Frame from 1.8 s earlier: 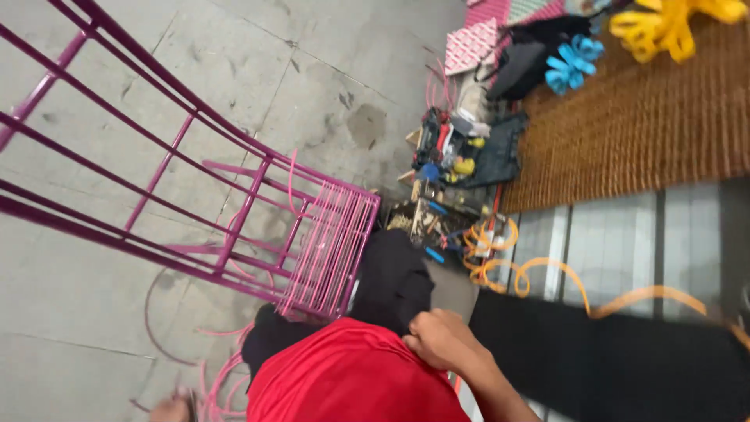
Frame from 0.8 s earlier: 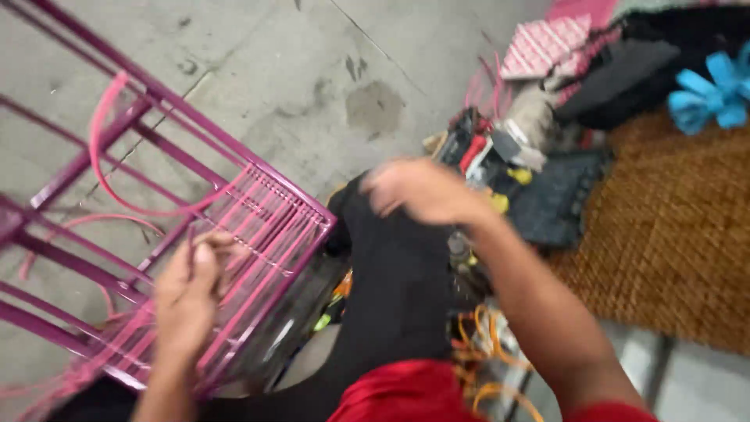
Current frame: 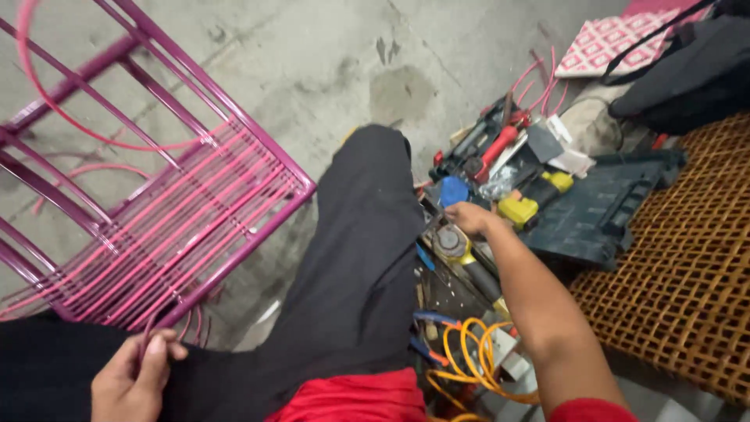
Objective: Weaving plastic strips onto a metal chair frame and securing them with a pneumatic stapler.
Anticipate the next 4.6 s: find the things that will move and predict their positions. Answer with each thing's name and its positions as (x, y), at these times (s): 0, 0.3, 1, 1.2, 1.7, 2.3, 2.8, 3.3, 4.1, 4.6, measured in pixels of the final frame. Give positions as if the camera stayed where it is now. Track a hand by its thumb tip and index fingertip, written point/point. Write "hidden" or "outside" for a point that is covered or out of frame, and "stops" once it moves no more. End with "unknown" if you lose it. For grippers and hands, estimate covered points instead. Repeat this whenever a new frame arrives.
yellow pneumatic stapler: (469, 264) (469, 264) (469, 264) (469, 264) (477, 234) (251, 219) (263, 215) (268, 216) (258, 217) (253, 218)
silver strip of staples: hidden hidden (399, 191) (283, 319) outside hidden hidden hidden (184, 268) (197, 210)
short purple plastic strip: (149, 331) (178, 330) (239, 281) (228, 308) (138, 343) (87, 394) hidden hidden (136, 232) (174, 181)
left hand: (157, 343)/(167, 334) (186, 332)/(188, 322) (244, 292)/(251, 264) (234, 314)/(252, 288) (147, 345)/(173, 351) (116, 419)/(68, 353) (233, 308)/(182, 289) (236, 294)/(187, 290) (173, 252)/(186, 248) (189, 202)/(175, 193)
right hand: (450, 219)/(451, 219) (452, 219)/(447, 216) (423, 217)/(419, 212) (329, 316)/(326, 309) (470, 258)/(472, 232) (282, 178)/(269, 208) (283, 183)/(281, 219) (291, 182)/(286, 213) (280, 186)/(276, 218) (273, 190)/(272, 220)

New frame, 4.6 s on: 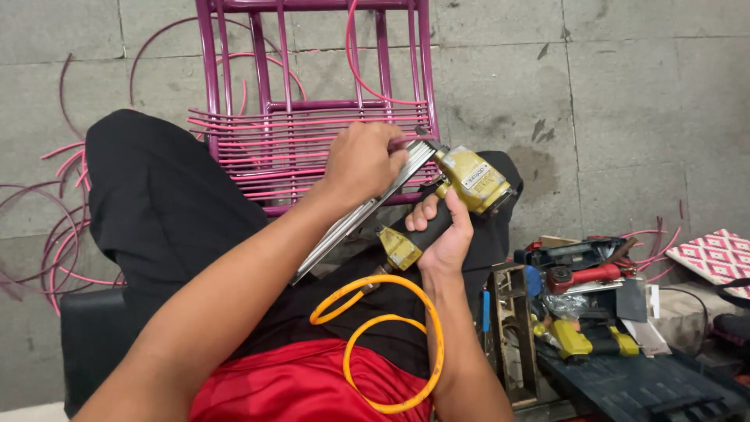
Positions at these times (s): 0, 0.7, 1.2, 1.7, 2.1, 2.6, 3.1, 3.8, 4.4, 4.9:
yellow pneumatic stapler: (436, 199) (433, 200) (440, 196) (436, 199) (432, 204) (449, 222) (478, 151) (452, 136) (435, 130) (388, 105)
short purple plastic strip: (410, 138) (412, 142) (299, 234) (236, 176) (297, 127) (343, 149) (358, 133) (373, 118) hidden hidden
long pink plastic strip: (350, 53) (350, 53) (350, 53) (350, 53) (350, 53) (350, 53) (344, 52) (317, 98) (303, 105) (299, 114)
left hand: (407, 158)/(401, 146) (412, 159)/(397, 153) (331, 261)/(312, 235) (249, 180)/(270, 194) (311, 145)/(326, 146) (333, 165)/(341, 157) (388, 104)/(386, 102) (354, 107)/(358, 104) (354, 113)/(354, 112) (339, 117)/(339, 112)
right hand: (455, 191)/(437, 211) (457, 192)/(437, 210) (477, 189)/(454, 181) (471, 190)/(454, 186) (459, 195)/(449, 201) (475, 218)/(459, 215) (486, 163)/(470, 160) (452, 147)/(447, 152) (434, 134)/(431, 151) (382, 106)/(383, 121)

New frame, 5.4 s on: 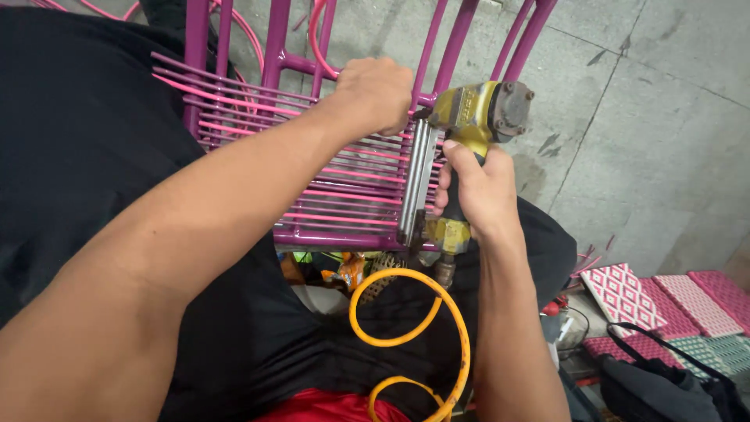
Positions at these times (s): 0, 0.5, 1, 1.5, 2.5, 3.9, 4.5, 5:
yellow pneumatic stapler: (459, 158) (453, 153) (450, 147) (481, 192) (369, 131) (410, 194) (423, 196) (411, 184)
long pink plastic strip: (328, 70) (330, 74) (336, 79) (311, 73) (233, 47) (332, 90) (303, 89) (294, 85)
left hand: (386, 116)/(391, 103) (385, 116)/(390, 104) (385, 119)/(390, 104) (361, 110)/(365, 98) (307, 96)/(311, 82) (317, 90)/(304, 71) (229, 64)/(215, 42) (213, 60)/(216, 47)
right hand: (450, 144)/(443, 166) (441, 140)/(435, 162) (432, 143)/(427, 163) (468, 178)/(461, 192) (356, 125)/(352, 147) (391, 183)/(412, 166) (409, 189)/(426, 170) (395, 183)/(435, 149)

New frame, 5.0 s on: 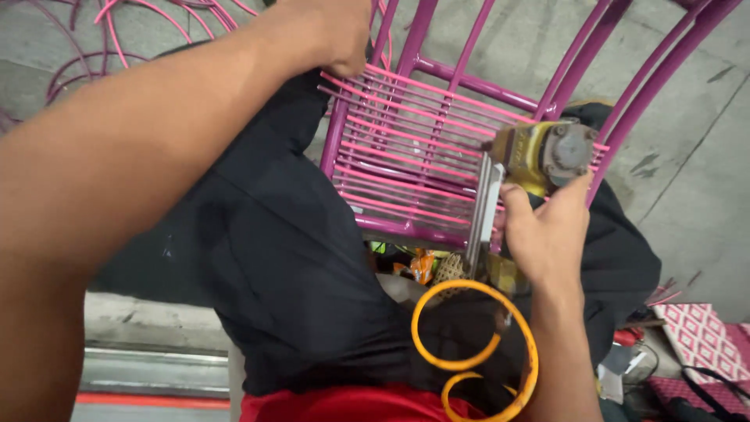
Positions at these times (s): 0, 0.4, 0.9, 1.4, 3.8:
yellow pneumatic stapler: (525, 188) (439, 116) (428, 96) (436, 95) hidden
long pink plastic strip: (416, 84) (395, 81) (391, 83) (397, 86) (463, 92)
left hand: (339, 57)/(341, 45) (339, 70)/(349, 49) (351, 65)/(360, 48) (370, 59)/(373, 48) (331, 51)/(319, 22)
right hand: (509, 185)/(555, 156) (408, 106)/(454, 71) (381, 82)/(421, 57) (387, 84)/(463, 64) (709, 376)/(722, 361)

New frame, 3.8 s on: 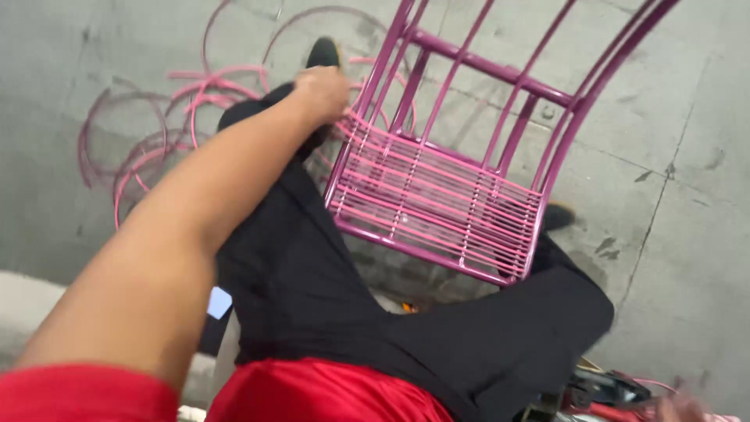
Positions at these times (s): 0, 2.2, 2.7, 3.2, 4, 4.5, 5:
short purple plastic strip: hidden hidden hidden (230, 84) (363, 218) (392, 302) (458, 303)
long purple plastic strip: (328, 8) (328, 8) outside outside (362, 135) (376, 158) (415, 184)
left hand: (340, 114)/(335, 100) (260, 102)/(262, 94) (274, 74)/(269, 71) (254, 91)/(256, 91) (380, 227)/(387, 232) (381, 293)/(388, 279) (429, 300)/(438, 299)

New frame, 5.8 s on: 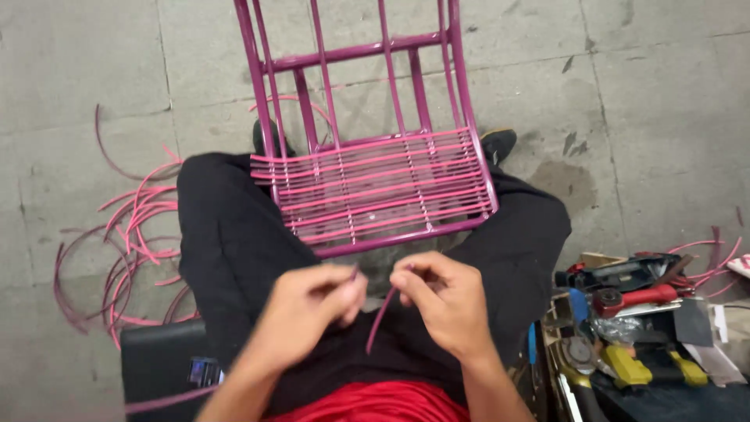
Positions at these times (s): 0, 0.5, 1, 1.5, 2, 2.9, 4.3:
short purple plastic strip: (380, 319) (376, 302) (382, 286) (412, 300) (555, 293) (559, 312) (504, 306)
long purple plastic strip: (170, 401) (394, 268) (407, 258) (458, 264) (417, 277) (432, 262) (524, 210)
small hammer: hidden hidden hidden hidden (508, 337) (508, 337) (507, 382)
left hand: (353, 295)/(357, 303) (386, 279)/(388, 272) (378, 274)/(389, 271) (419, 280)/(427, 282) (542, 286)/(535, 287) (541, 300)/(535, 298) (490, 290)/(493, 283)
right hand: (400, 274)/(399, 266) (392, 274)/(395, 264) (408, 259)/(412, 245) (439, 266)/(442, 257) (545, 325)/(538, 328) (499, 359)/(506, 362) (511, 327)/(507, 336)

